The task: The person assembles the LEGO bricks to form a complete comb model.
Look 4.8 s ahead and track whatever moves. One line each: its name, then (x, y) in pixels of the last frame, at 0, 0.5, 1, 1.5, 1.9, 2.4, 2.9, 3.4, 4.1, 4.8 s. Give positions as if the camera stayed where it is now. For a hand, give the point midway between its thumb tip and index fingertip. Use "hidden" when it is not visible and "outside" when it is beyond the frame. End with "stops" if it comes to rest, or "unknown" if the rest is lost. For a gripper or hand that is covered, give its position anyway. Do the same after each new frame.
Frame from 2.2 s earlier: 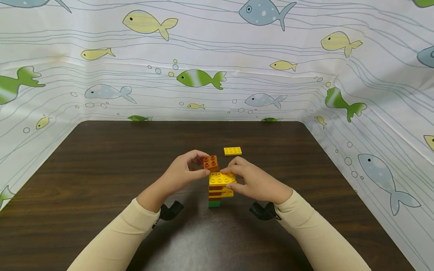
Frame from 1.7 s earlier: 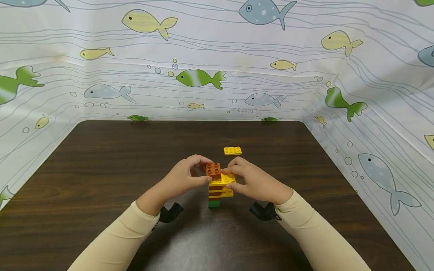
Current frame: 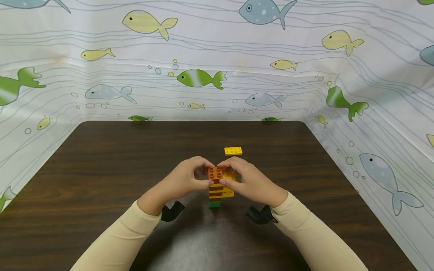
right hand: (215, 177) (215, 178) (216, 178) (223, 165) (230, 155) (232, 149) stops

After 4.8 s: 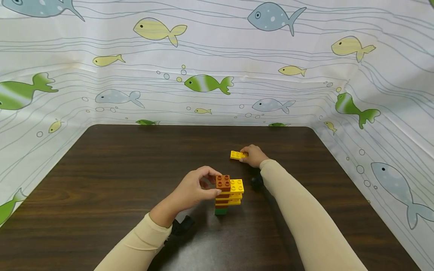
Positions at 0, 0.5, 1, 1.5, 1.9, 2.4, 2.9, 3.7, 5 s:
flat yellow LEGO plate: (239, 156) (239, 153) (240, 153) (238, 155) (238, 159) (239, 165) (235, 172) (231, 177) (231, 178)
right hand: (237, 156) (238, 154) (237, 154) (235, 157) (235, 161) (236, 168) (233, 176) (229, 180) (229, 183)

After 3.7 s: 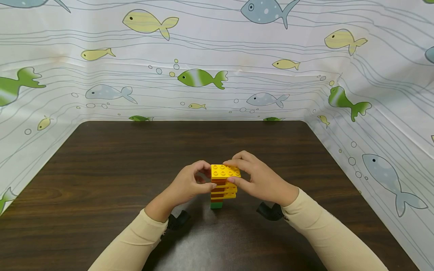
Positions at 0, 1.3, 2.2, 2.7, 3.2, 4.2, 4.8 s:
right hand: (223, 175) (224, 178) (224, 177) (223, 178) (223, 177) (234, 177) (230, 186)

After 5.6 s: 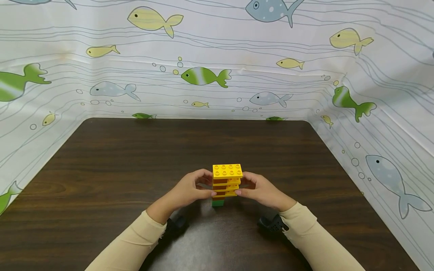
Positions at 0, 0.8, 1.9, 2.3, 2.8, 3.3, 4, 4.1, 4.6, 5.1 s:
brown square LEGO brick: (220, 181) (220, 175) (213, 151) stops
flat yellow LEGO plate: (228, 171) (227, 165) (218, 144) (217, 141) (217, 140) (216, 141) (216, 143) stops
green, brown and yellow LEGO comb assembly: (222, 191) (222, 188) (216, 173) (216, 169) stops
left hand: (212, 188) (213, 184) (205, 167) (205, 162) (205, 160) (205, 160) (206, 163) stops
right hand: (229, 185) (229, 182) (224, 164) (222, 161) (222, 161) (220, 160) (218, 164) stops

